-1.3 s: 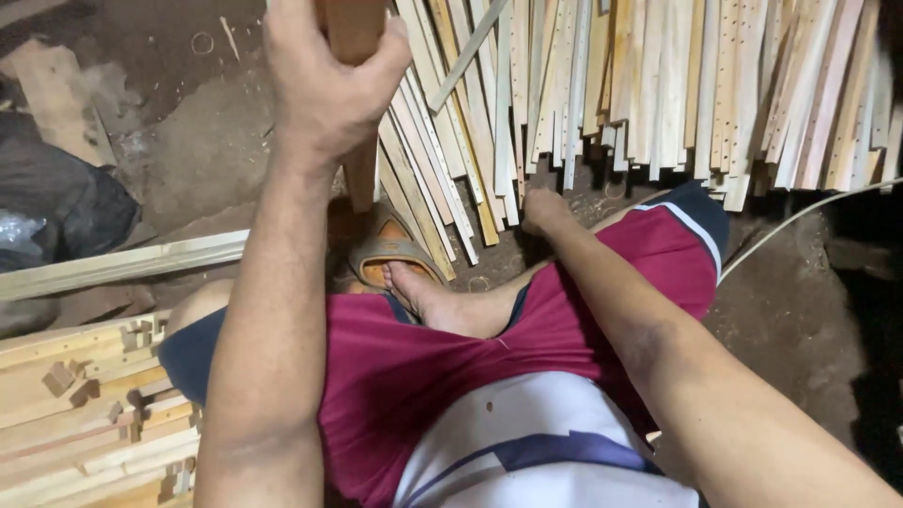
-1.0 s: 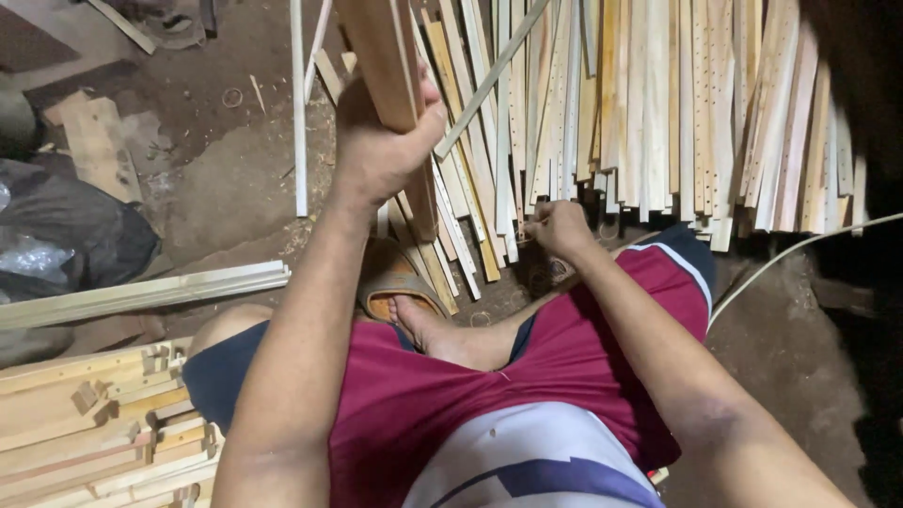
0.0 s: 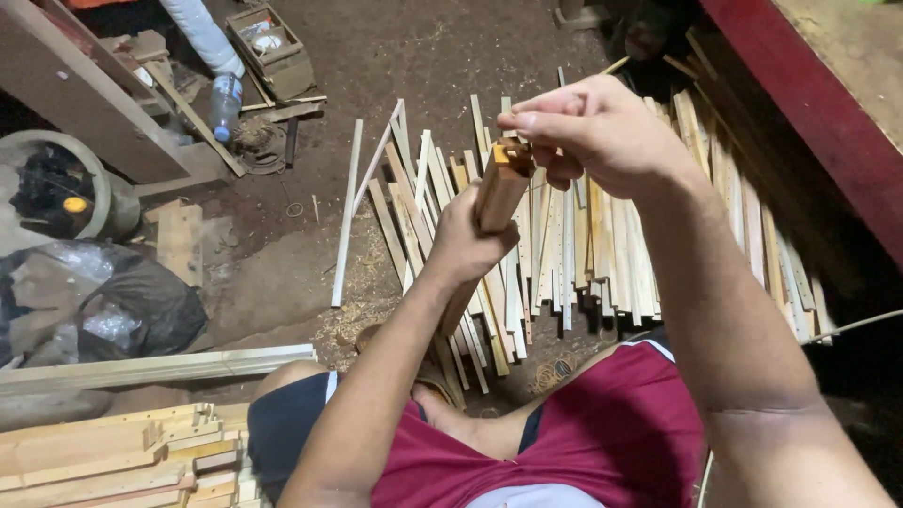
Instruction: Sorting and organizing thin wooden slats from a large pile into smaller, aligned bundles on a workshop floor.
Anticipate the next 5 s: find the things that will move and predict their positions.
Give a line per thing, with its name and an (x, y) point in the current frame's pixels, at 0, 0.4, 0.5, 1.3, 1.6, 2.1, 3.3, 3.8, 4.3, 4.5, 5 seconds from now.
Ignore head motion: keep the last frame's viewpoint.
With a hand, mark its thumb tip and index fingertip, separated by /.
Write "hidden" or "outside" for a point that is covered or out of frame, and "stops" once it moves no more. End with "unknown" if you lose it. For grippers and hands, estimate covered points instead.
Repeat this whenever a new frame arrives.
bundle of wooden slats: (477, 240) (432, 221) (410, 219) (220, 265) (87, 278) outside (199, 309) stops
rubber band: (508, 138) (430, 194) (395, 184) (25, 233) hidden hidden hidden hidden (242, 288) stops
thin pinkish wooden slat: (415, 219) (415, 219) (415, 219) (415, 219) (415, 219) (415, 219) (415, 219) (415, 219) (393, 207) (398, 205) (392, 197)
left hand: (505, 230)/(500, 209) (452, 185)/(440, 166) (425, 180)/(413, 157) (104, 220)/(173, 214) (213, 262)/(139, 281) (259, 302)/(211, 304) (410, 207)/(424, 231) (423, 208)/(424, 209) (394, 200)/(393, 197) (387, 202)/(387, 199) (378, 192)/(377, 189)
right hand: (521, 127)/(505, 139) (467, 260)/(466, 223) (453, 317)/(469, 241) (402, 343)/(381, 316) (292, 347)/(283, 317) (154, 361)/(166, 330) (476, 306)/(486, 315) (486, 311)/(492, 309) (451, 331)/(465, 329) (462, 331)/(469, 327) (451, 327)/(454, 333)

